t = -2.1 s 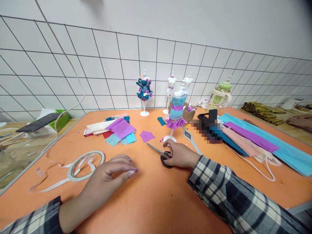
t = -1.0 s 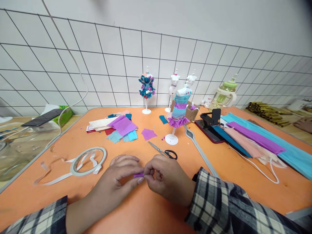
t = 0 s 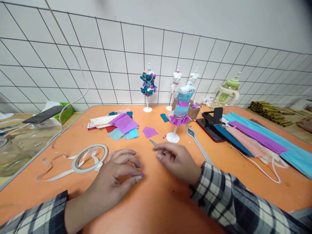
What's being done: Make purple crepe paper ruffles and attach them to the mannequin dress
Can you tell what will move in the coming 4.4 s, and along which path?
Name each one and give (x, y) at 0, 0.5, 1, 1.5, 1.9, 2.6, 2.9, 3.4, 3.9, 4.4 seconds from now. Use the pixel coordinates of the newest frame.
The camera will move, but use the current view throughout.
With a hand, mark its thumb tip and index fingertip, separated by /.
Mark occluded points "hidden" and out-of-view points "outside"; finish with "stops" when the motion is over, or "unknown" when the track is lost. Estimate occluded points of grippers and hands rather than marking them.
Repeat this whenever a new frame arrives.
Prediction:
small pleated purple crepe paper piece: (141, 175) (139, 173) (140, 171) (140, 162) (144, 169) (144, 168) (142, 167) (138, 184) (138, 172) (144, 169)
left hand: (140, 174)/(144, 179) (139, 172)/(142, 178) (139, 170)/(141, 175) (140, 163)/(142, 169) (141, 169)/(145, 175) (142, 168)/(147, 173) (143, 168)/(146, 160) (144, 176)/(138, 182) (137, 169)/(140, 164) (139, 171)/(145, 173)
right hand: (160, 155)/(155, 153) (167, 149)/(166, 151) (169, 146)/(167, 148) (144, 167)/(145, 166) (140, 176)/(148, 164) (143, 171)/(147, 169) (147, 169)/(147, 168) (144, 178)/(141, 175) (144, 175)/(144, 176) (146, 172)/(146, 173)

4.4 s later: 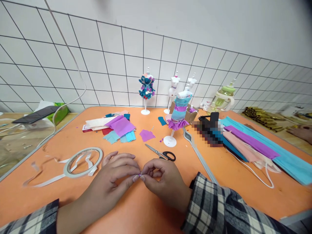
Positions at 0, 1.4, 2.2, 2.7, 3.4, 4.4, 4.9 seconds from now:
small pleated purple crepe paper piece: (140, 175) (139, 200) (129, 190) (137, 176) (138, 191) (142, 191) (139, 184)
left hand: (135, 177)/(141, 179) (139, 201)/(137, 210) (132, 188)/(132, 194) (135, 176)/(138, 183) (141, 189)/(135, 202) (138, 185)/(144, 190) (138, 180)/(142, 184)
right hand: (142, 178)/(142, 179) (136, 204)/(138, 200) (143, 185)/(145, 188) (140, 178)/(143, 179) (137, 187)/(142, 188) (137, 192)/(144, 181) (140, 181)/(144, 176)

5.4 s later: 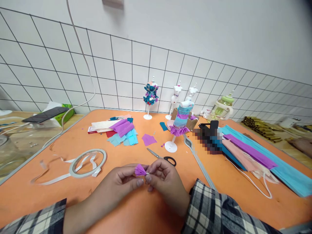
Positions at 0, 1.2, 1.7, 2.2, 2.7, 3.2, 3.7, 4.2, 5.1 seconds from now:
black-handled scissors: (162, 159) (162, 159) (160, 159) (164, 162) (160, 156) (146, 179) stops
small pleated purple crepe paper piece: (140, 170) (145, 180) (136, 166) (135, 166) (129, 159) (134, 167) (137, 167) (134, 164) (138, 167)
left hand: (145, 182)/(151, 181) (144, 182)/(145, 185) (139, 169)/(136, 170) (137, 168)/(134, 168) (132, 162)/(128, 162) (134, 171)/(132, 169) (138, 171)/(136, 172) (135, 169)/(134, 169) (140, 172)/(136, 174)
right hand: (144, 179)/(152, 175) (147, 182)/(145, 172) (165, 166)/(163, 160) (172, 167)/(170, 168) (168, 167)/(162, 157) (143, 214)/(146, 184) (145, 203)/(147, 185) (146, 205)/(148, 183) (144, 203)/(147, 187)

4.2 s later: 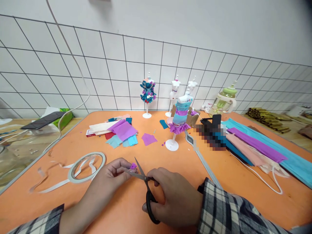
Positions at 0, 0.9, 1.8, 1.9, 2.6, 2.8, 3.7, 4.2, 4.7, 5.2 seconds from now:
black-handled scissors: (147, 181) (147, 181) (157, 163) (158, 163) (159, 157) stops
small pleated purple crepe paper piece: (134, 167) (137, 170) (134, 164) (134, 163) (141, 174) (143, 178) (147, 184) (147, 184) (146, 180) (142, 176)
left hand: (134, 172)/(133, 172) (140, 175)/(136, 177) (136, 168)/(136, 166) (135, 166)/(137, 162) (143, 176)/(140, 165) (146, 182)/(141, 181) (149, 184)/(145, 187) (149, 183)/(144, 184) (146, 182)/(140, 184) (144, 180)/(144, 179)
right hand: (147, 209)/(148, 186) (146, 207)/(148, 189) (160, 175)/(158, 166) (161, 174)/(160, 167) (147, 179)/(148, 175) (146, 181)/(145, 177) (147, 180)/(148, 179) (148, 184)/(151, 184) (150, 181)/(147, 175) (147, 179)/(147, 178)

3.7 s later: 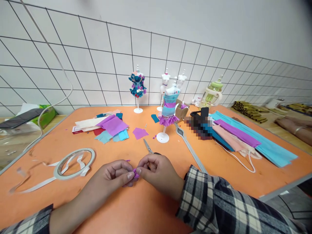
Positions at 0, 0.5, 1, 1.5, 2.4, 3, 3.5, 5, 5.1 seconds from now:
small pleated purple crepe paper piece: (136, 174) (136, 174) (135, 171) (131, 167) (134, 173) (138, 174) (139, 167) (174, 129) (174, 129)
mini mannequin in light blue dress with purple ruffles: (169, 108) (169, 108) (169, 108) (169, 108) (169, 108) (169, 108) (169, 108) (177, 111) (177, 112)
left hand: (137, 173)/(134, 177) (137, 172)/(133, 175) (135, 172)/(130, 174) (133, 170)/(134, 170) (135, 176)/(136, 178) (135, 176)/(138, 178) (131, 170)/(135, 162) (169, 138)/(167, 142) (169, 138)/(167, 142)
right hand: (136, 171)/(137, 169) (137, 174)/(140, 174) (139, 172)/(136, 167) (136, 169)/(137, 168) (140, 171)/(138, 170) (138, 172)/(138, 170) (141, 166)/(141, 166) (178, 129)/(177, 129) (178, 128)/(177, 129)

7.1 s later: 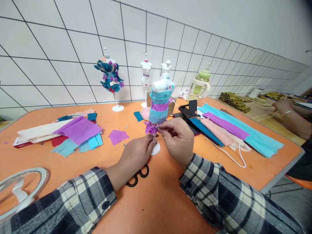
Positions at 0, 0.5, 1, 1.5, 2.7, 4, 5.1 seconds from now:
black-handled scissors: (137, 174) (137, 174) (137, 174) (137, 174) (126, 163) stops
mini mannequin in light blue dress with purple ruffles: (159, 108) (158, 107) (156, 108) (144, 104) (136, 98) stops
light blue crepe paper piece: (91, 143) (91, 143) (91, 143) (91, 143) (91, 143) (89, 152) (75, 146)
left hand: (154, 141)/(152, 145) (153, 141)/(152, 143) (152, 141)/(152, 143) (144, 135)/(147, 139) (34, 189)/(49, 169) (83, 159)/(84, 152) (44, 150)/(54, 152)
right hand: (164, 128)/(160, 130) (160, 129)/(157, 127) (164, 135)/(154, 134) (160, 143)/(150, 145) (143, 175)/(132, 176) (146, 153)/(142, 148) (142, 168)/(135, 161)

